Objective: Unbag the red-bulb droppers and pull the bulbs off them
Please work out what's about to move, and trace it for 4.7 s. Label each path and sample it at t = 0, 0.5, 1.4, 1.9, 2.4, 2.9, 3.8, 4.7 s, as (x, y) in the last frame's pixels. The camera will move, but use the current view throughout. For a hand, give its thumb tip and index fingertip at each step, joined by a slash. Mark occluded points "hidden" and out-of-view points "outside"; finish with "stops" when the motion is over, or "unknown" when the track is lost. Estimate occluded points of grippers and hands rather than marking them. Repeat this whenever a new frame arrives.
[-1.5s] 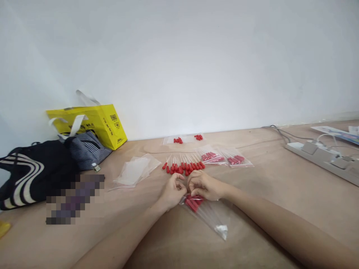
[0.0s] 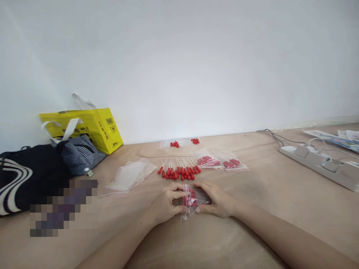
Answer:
clear zip bag: (197, 200) (191, 196) (189, 197) hidden hidden hidden hidden (188, 195)
bunch of red-bulb droppers: hidden (184, 196) (179, 197) (168, 197) (152, 167) (160, 170) stops
bunch of red-bulb droppers: hidden hidden hidden (187, 191) (187, 191) (187, 191) (186, 192) (164, 196)
left hand: (190, 212)/(193, 199) (175, 198)/(178, 198) (176, 202)/(175, 202) (168, 202)/(167, 199) (150, 170)/(150, 179) (164, 164)/(162, 175) (183, 196)/(186, 193) (157, 199)/(159, 202)
right hand: (197, 214)/(192, 186) (197, 212)/(190, 188) (197, 205)/(191, 186) unknown

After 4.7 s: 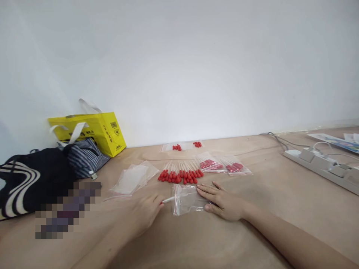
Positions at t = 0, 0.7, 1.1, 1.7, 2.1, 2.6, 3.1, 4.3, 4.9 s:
clear zip bag: (191, 200) (191, 199) (191, 199) (191, 199) (191, 199) (191, 199) (191, 199) (192, 203) (192, 207)
bunch of red-bulb droppers: (167, 200) (169, 166) (171, 170) (169, 171) (171, 172) (175, 165) hidden hidden hidden
left hand: (160, 203)/(162, 206) (173, 168)/(172, 170) (174, 172)/(169, 176) (168, 173)/(167, 177) (176, 176)/(172, 170) (185, 171)/(184, 170) (182, 168)/(180, 171) (171, 188)/(174, 177) (177, 238)/(185, 204)

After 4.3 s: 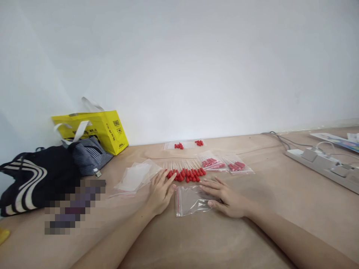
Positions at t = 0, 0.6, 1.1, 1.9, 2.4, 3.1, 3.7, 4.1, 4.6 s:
clear zip bag: (194, 200) (195, 204) (194, 214) (139, 172) (137, 175) stops
clear zip bag: (211, 161) (211, 161) (211, 161) (214, 161) (205, 182) (185, 203) (185, 211) stops
left hand: (173, 186)/(177, 175) (180, 233)/(188, 201) (179, 205)/(181, 195) (144, 176)/(142, 170) (166, 191)/(170, 185) (188, 218)/(191, 192) (191, 196)/(197, 200) (194, 198)/(195, 202) (190, 196)/(193, 199)
right hand: (208, 205)/(197, 188) (206, 234)/(189, 210) (207, 181)/(203, 180) (214, 159)/(217, 163) (211, 170)/(214, 172) (199, 198)/(202, 202) (194, 202)/(199, 205) (193, 200)/(199, 207) (197, 194)/(202, 203)

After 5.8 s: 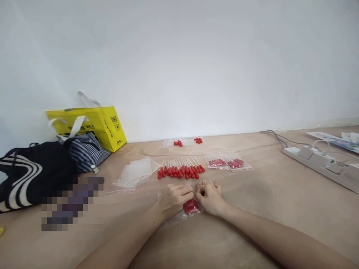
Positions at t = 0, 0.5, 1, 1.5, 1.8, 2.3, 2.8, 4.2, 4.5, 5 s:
clear zip bag: (185, 208) (184, 203) (186, 200) (184, 199) (185, 197) (186, 198) (185, 198) (179, 199) (179, 198) (183, 197)
bunch of red-bulb droppers: hidden hidden hidden (188, 196) (193, 197) (204, 194) (214, 185) (206, 167) stops
bunch of red-bulb droppers: hidden hidden hidden hidden hidden (188, 197) (188, 197) (188, 197) (190, 197) (201, 187)
left hand: (191, 195)/(191, 198) (186, 219)/(184, 185) (184, 215)/(185, 183) (185, 213)/(185, 186) (186, 213)/(186, 188) (186, 212)/(186, 188) (184, 210)/(184, 188) stops
right hand: (199, 193)/(199, 199) (198, 197)/(196, 198) (194, 208)/(193, 197) (194, 211)/(192, 198) (199, 204)/(197, 198) (207, 201)/(204, 195) (216, 190)/(215, 187) (191, 207)/(183, 192) (192, 205)/(189, 196) (204, 193)/(201, 188)

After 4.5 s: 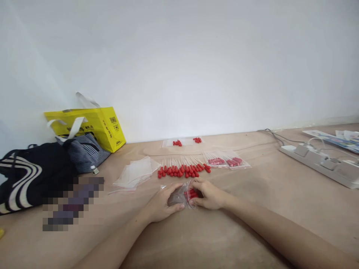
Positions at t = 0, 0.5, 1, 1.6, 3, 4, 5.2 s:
clear zip bag: (179, 197) (183, 196) (184, 195) (183, 194) (177, 201) (142, 175) (124, 181)
clear zip bag: (215, 159) (215, 159) (215, 159) (215, 159) (215, 159) (215, 159) (194, 170)
bunch of red-bulb droppers: (190, 195) (201, 186) (211, 171) (200, 164) stops
left hand: (183, 206)/(183, 185) (183, 207)/(183, 186) (183, 206)/(183, 185) (183, 206)/(184, 186) (172, 192)/(167, 193) (142, 173)/(138, 170) (163, 181)/(166, 168)
right hand: (192, 203)/(189, 195) (204, 192)/(201, 186) (214, 169)/(213, 168) (198, 167)/(196, 166) (207, 171)/(203, 168) (205, 168)/(205, 170) (209, 163)/(211, 168)

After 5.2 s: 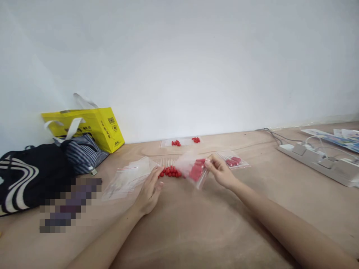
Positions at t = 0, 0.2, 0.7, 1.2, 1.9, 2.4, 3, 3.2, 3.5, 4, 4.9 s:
clear zip bag: (191, 170) (182, 205) (182, 200) (180, 211) (180, 212) (179, 211) (179, 212) (179, 212) (178, 212) (180, 208) (185, 198)
left hand: (161, 181)/(164, 169) (160, 184)/(164, 169) (186, 211)/(188, 190) (188, 189)/(195, 182) (189, 193)/(192, 195) (187, 191)/(189, 195) (189, 190)/(192, 195) (189, 190)/(191, 196) (189, 191)/(190, 199) (184, 189)/(188, 192) (185, 212)/(186, 182)
right hand: (207, 163)/(209, 168) (194, 190)/(198, 191) (194, 194)/(196, 190) (193, 198)/(201, 200) (192, 197)/(201, 199) (198, 194)/(197, 198) (197, 193)/(192, 192) (195, 194)/(195, 197) (196, 196)/(197, 200) (200, 193)/(202, 198) (194, 210)/(192, 199)

